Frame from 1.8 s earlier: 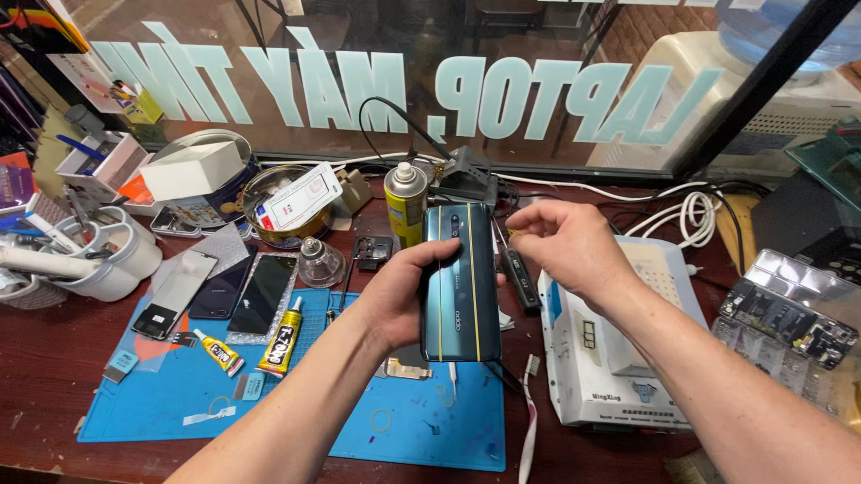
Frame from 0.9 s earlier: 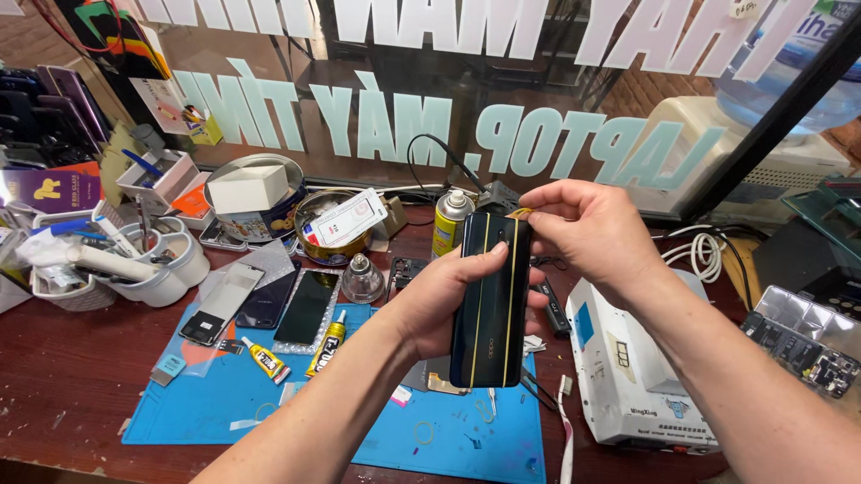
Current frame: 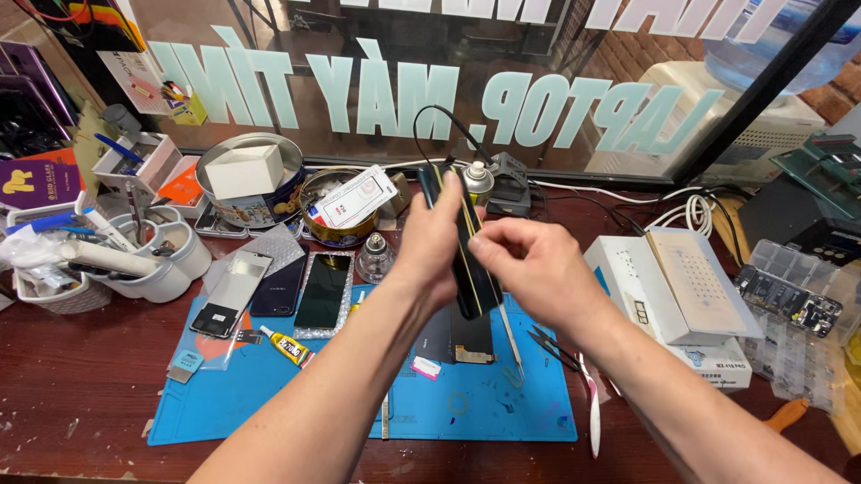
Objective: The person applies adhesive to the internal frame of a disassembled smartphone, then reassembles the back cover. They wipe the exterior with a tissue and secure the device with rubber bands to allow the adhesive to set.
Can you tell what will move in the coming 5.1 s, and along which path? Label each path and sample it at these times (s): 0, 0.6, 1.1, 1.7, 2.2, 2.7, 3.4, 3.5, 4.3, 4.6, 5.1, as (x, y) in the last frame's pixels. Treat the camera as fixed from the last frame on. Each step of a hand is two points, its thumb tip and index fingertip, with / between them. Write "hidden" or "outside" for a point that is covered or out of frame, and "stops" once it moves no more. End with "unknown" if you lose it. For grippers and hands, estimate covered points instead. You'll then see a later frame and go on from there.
dark teal Oppo smartphone: (461, 242) (436, 200) (500, 195) (377, 162) (209, 158) (30, 172) outside outside outside outside outside
yellow rubber band: (467, 219) (441, 204) (503, 190) (380, 160) (212, 153) (34, 165) outside outside outside outside outside
left hand: (451, 172)/(467, 191) (389, 161)/(444, 174) (472, 160)/(491, 175) (364, 148)/(379, 148) (190, 147)/(215, 150) outside/(26, 162) outside outside outside outside outside
right hand: (476, 242)/(473, 240) (502, 304)/(501, 277) (548, 221)/(526, 221) (409, 169)/(397, 179) (239, 155)/(228, 172) (59, 160)/(54, 178) outside outside outside outside outside

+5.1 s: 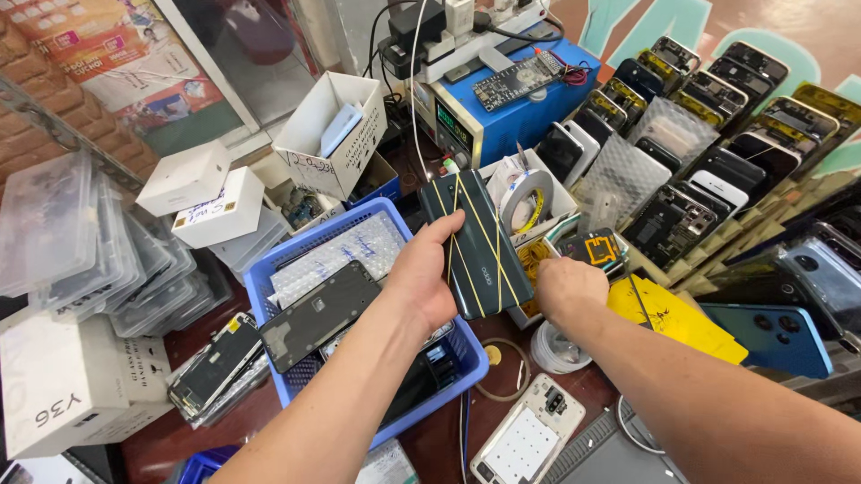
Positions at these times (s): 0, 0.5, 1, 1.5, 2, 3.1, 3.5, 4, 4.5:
dark teal Oppo smartphone: (475, 245) (485, 241) (481, 249) (475, 248) (466, 256) (657, 316) outside hidden hidden
yellow rubber band: (480, 239) (491, 236) (487, 244) (481, 244) (471, 251) (666, 314) outside hidden hidden
bunch of yellow rubber bands: hidden hidden hidden hidden hidden (727, 298) outside hidden hidden
left hand: (458, 212)/(477, 214) (468, 212)/(490, 216) (468, 218)/(490, 223) (460, 221)/(483, 227) (452, 228)/(471, 230) (637, 269)/(679, 285) outside unknown
right hand: (552, 282)/(550, 287) (534, 274)/(533, 269) (535, 267)/(539, 273) (536, 270)/(539, 269) (536, 282)/(538, 293) (762, 300)/(752, 299) outside unknown

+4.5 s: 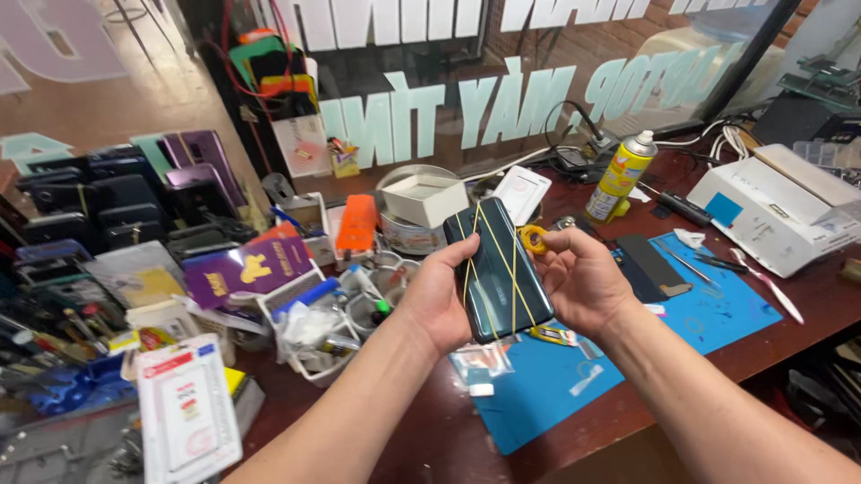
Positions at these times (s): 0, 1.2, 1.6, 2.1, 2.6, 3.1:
dark teal Oppo smartphone: (498, 270) (645, 195) (652, 193) (692, 186) (725, 186) (757, 170)
yellow rubber band: (503, 265) (645, 191) (652, 189) (693, 182) (727, 182) (759, 165)
bunch of yellow rubber bands: (533, 239) (630, 210) (619, 214) hidden hidden hidden
yellow rubber band: hidden hidden hidden (660, 164) (714, 125) (741, 117)
left hand: (473, 235)/(505, 240) (626, 176)/(640, 175) (633, 179)/(645, 177) (679, 164)/(679, 165) (730, 158)/(721, 159) (762, 142)/(743, 130)
right hand: (547, 237)/(521, 238) (636, 208)/(637, 208) (629, 198)/(625, 198) (665, 162)/(660, 167) (727, 121)/(715, 129) (757, 112)/(746, 117)

